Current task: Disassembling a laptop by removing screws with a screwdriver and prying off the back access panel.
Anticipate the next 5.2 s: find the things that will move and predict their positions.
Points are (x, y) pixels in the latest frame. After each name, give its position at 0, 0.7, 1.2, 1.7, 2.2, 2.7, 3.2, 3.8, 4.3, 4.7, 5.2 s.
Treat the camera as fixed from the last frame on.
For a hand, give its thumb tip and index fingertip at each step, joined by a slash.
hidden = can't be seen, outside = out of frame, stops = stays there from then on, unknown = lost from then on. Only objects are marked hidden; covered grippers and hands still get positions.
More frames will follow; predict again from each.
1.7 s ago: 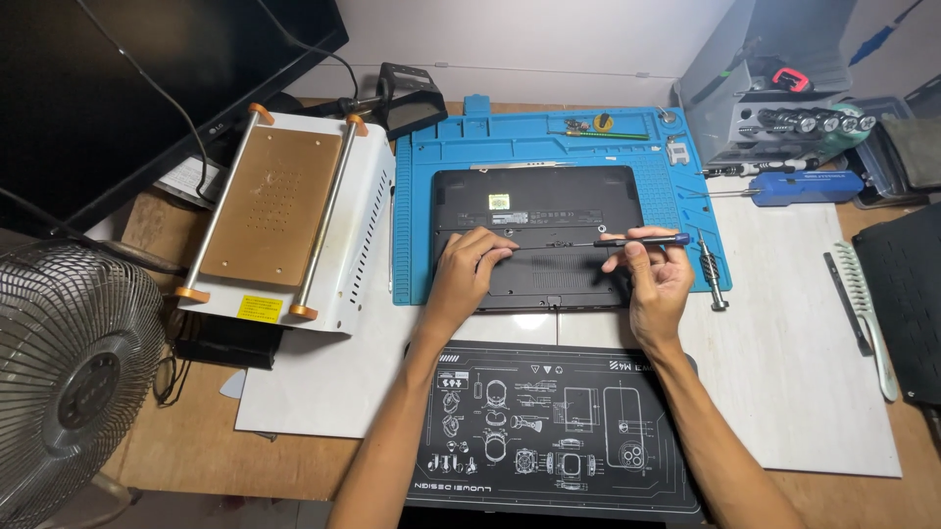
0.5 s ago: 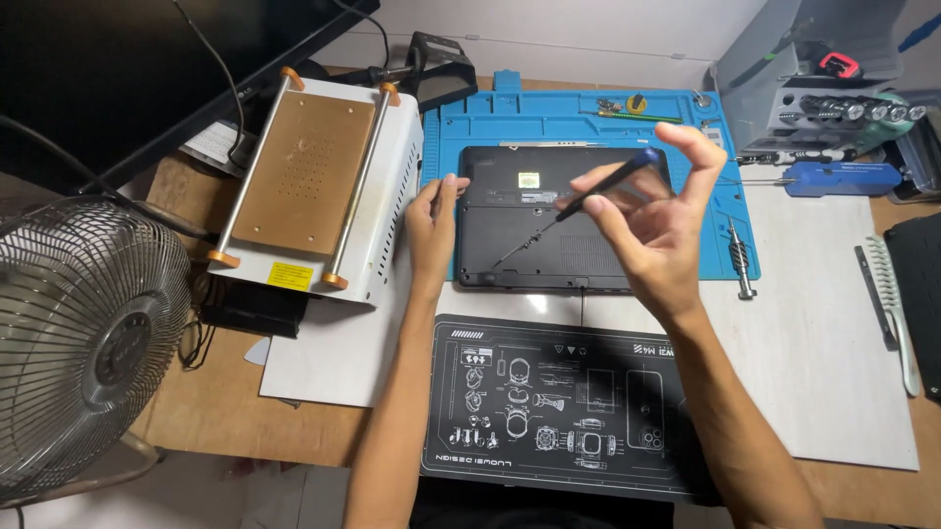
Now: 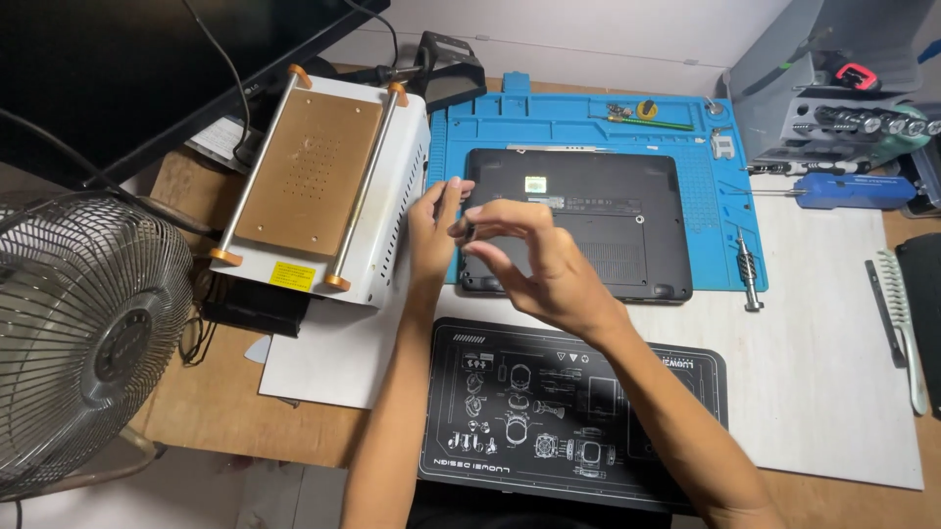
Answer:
black precision screwdriver with blue cap: (465, 231) (467, 226) (468, 228) (473, 228) (479, 229) (486, 233) (488, 222) (482, 225) (484, 234) (484, 229) (487, 237)
left hand: (457, 174)/(473, 180) (455, 173)/(472, 179) (455, 172)/(474, 178) (460, 175)/(476, 183) (467, 174)/(481, 182) (460, 148)/(475, 157) (471, 163)/(480, 168) (475, 166)/(483, 170) (481, 171)/(488, 170) (487, 173)/(496, 172) (486, 172)/(497, 172)
right hand: (474, 242)/(478, 205) (477, 241)/(475, 206) (476, 247)/(478, 223) (478, 244)/(480, 226) (482, 242)/(486, 227) (484, 241)/(493, 229) (484, 234)/(486, 219) (481, 239)/(484, 225) (477, 245)/(486, 228) stops

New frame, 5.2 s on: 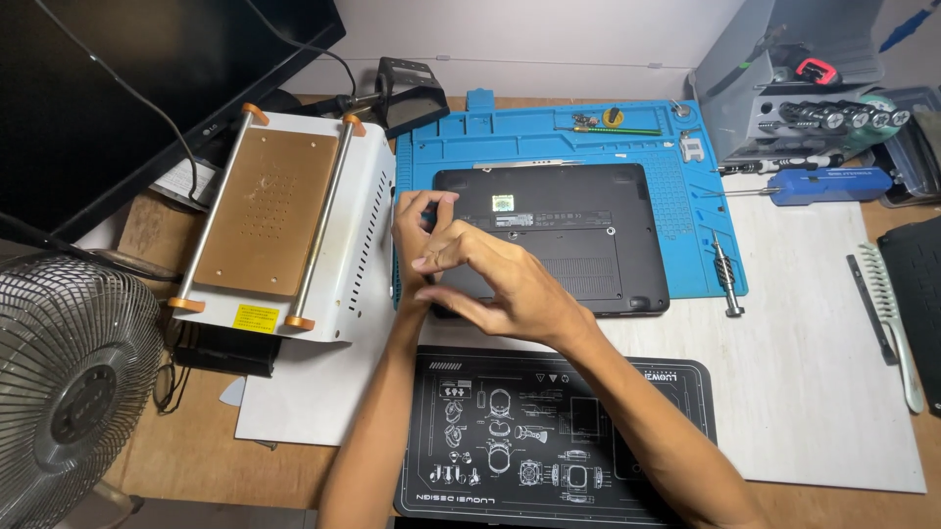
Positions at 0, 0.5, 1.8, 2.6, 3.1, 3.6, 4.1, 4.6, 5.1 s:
black precision screwdriver with blue cap: (432, 276) (436, 273) (558, 189) (559, 195) (536, 202) (551, 199) (549, 201) (557, 186) (559, 186)
left hand: (448, 199)/(460, 198) (449, 199)/(459, 200) (482, 214)/(486, 212) (512, 250)/(520, 237) (510, 256)/(514, 250) (514, 259)/(514, 248) (518, 258)/(516, 249) (508, 242)/(508, 237) (504, 241)/(505, 234)
right hand: (419, 286)/(426, 274) (426, 284)/(436, 269) (559, 177)/(567, 171) (556, 183)/(558, 166) (532, 196)/(538, 186) (553, 188)/(558, 180) (553, 189)/(552, 179) (570, 174)/(572, 155) (574, 173)/(577, 148)

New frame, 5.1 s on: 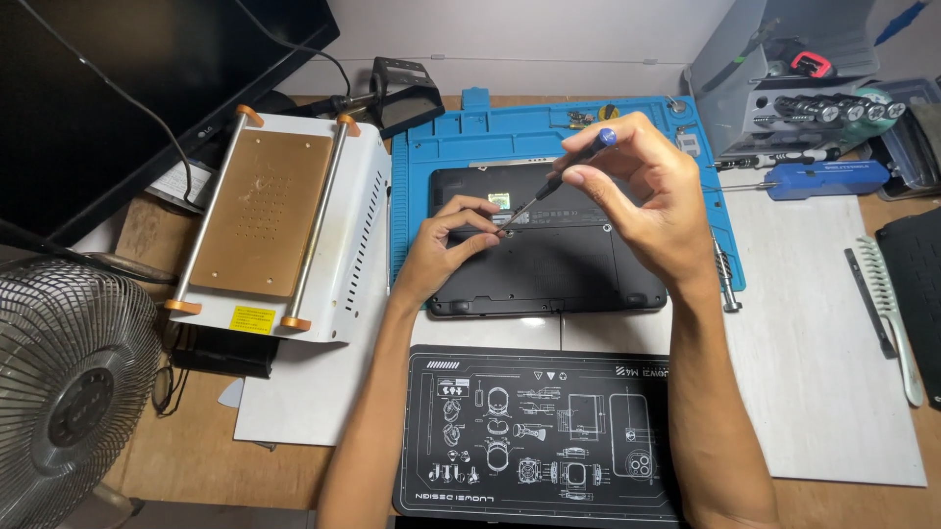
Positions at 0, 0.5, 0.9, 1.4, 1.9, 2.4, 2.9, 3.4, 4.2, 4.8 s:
black precision screwdriver with blue cap: (553, 182) (531, 258) (522, 262) (549, 258) (543, 246) (534, 251) (529, 247) (530, 262) stops
left hand: (500, 239)/(501, 231) (491, 232)/(502, 220) (494, 235)/(503, 222) (520, 279)/(523, 266) (531, 271)/(531, 282) (527, 270)/(523, 278) (525, 273)/(528, 282) (528, 284)/(534, 277) (530, 286)/(532, 281) (527, 284)/(531, 285)
right hand: (568, 169)/(571, 144) (534, 263)/(531, 240) (522, 276)/(522, 252) (521, 270)/(559, 258) (530, 264)/(528, 226) (523, 274)/(535, 241) (529, 267)/(547, 237) (544, 257)/(552, 245) (534, 268)/(558, 257) (529, 274)/(534, 258)

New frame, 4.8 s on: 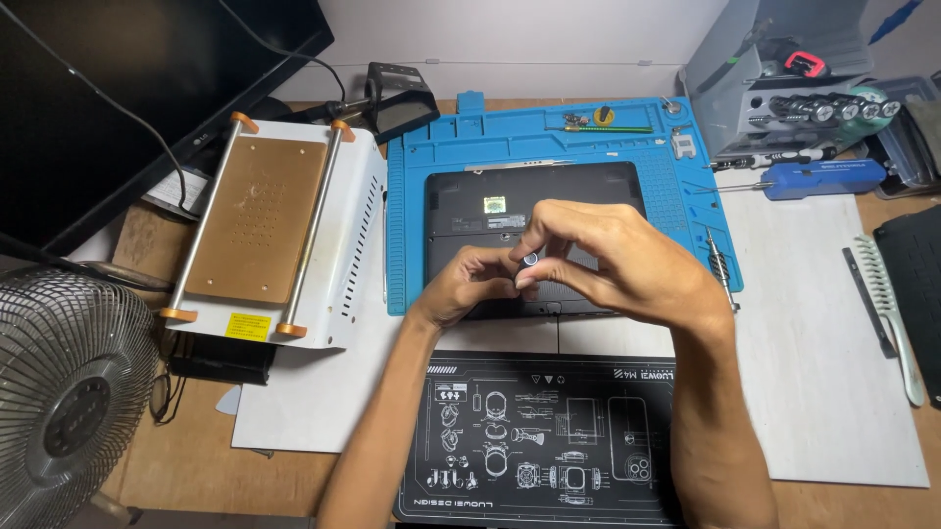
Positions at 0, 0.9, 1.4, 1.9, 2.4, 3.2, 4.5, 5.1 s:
black precision screwdriver with blue cap: (528, 264) (513, 258) (699, 126) (697, 163) (699, 184) (694, 182) stops
left hand: (522, 288)/(527, 289) (517, 284)/(520, 278) (473, 217)/(490, 211) (461, 207)/(481, 207) stops
right hand: (521, 279)/(527, 263) (507, 275)/(507, 261) (702, 123)/(706, 103) (709, 144)/(712, 133) (694, 176)/(742, 176) (707, 170)/(718, 137) (703, 166)/(722, 150) (710, 163)/(718, 134)

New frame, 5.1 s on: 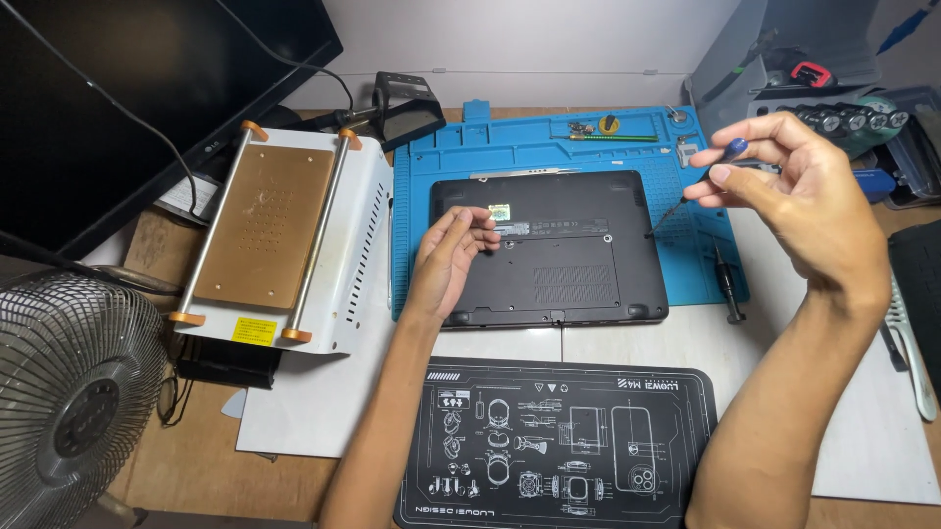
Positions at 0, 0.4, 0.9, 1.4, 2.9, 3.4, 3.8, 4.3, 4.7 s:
black precision screwdriver with blue cap: (697, 187) (695, 188) (692, 190) (694, 190) (686, 162) (577, 186) (564, 191) (564, 193) (494, 255)
left hand: (468, 214)/(488, 215) (469, 215)/(489, 215) (468, 215)/(488, 215) (469, 215)/(489, 216) (476, 218)/(493, 219) (500, 234)/(516, 224) (504, 240)/(511, 240) (497, 238)/(511, 233) (411, 202)/(450, 196)
right hand: (714, 172)/(722, 143) (716, 167)/(728, 138) (702, 171)/(717, 149) (708, 169)/(720, 143) (699, 140)/(726, 121) (610, 156)/(630, 133) (587, 166)/(608, 143) (587, 167)/(608, 146) (501, 246)/(496, 219)

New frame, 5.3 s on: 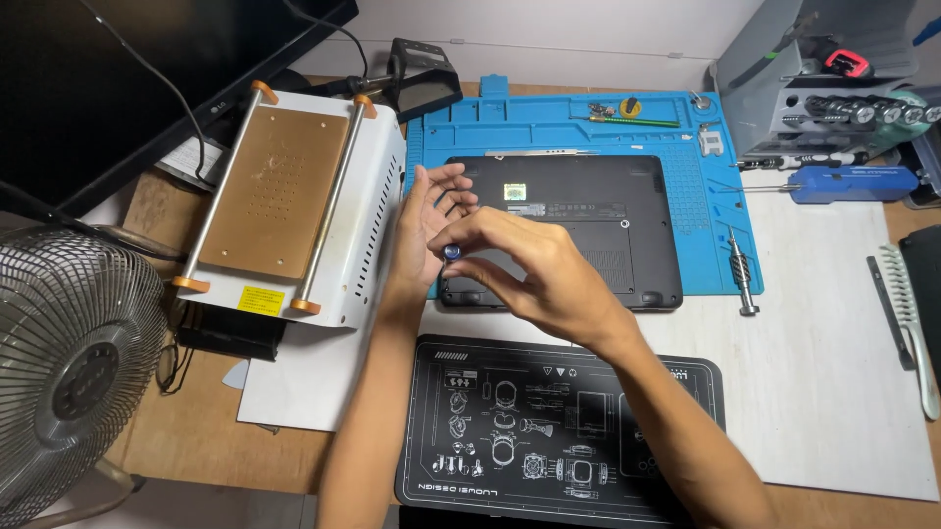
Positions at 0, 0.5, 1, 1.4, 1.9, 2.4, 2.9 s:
black precision screwdriver with blue cap: (451, 257) (437, 268) (440, 271) (428, 264) (421, 276) (418, 268) (611, 131)
right hand: (446, 271)/(440, 253) (425, 269)/(421, 253) (429, 272)/(433, 256) (423, 273)/(420, 265) (419, 283)/(422, 281) (417, 281)/(424, 283) (613, 134)/(644, 98)

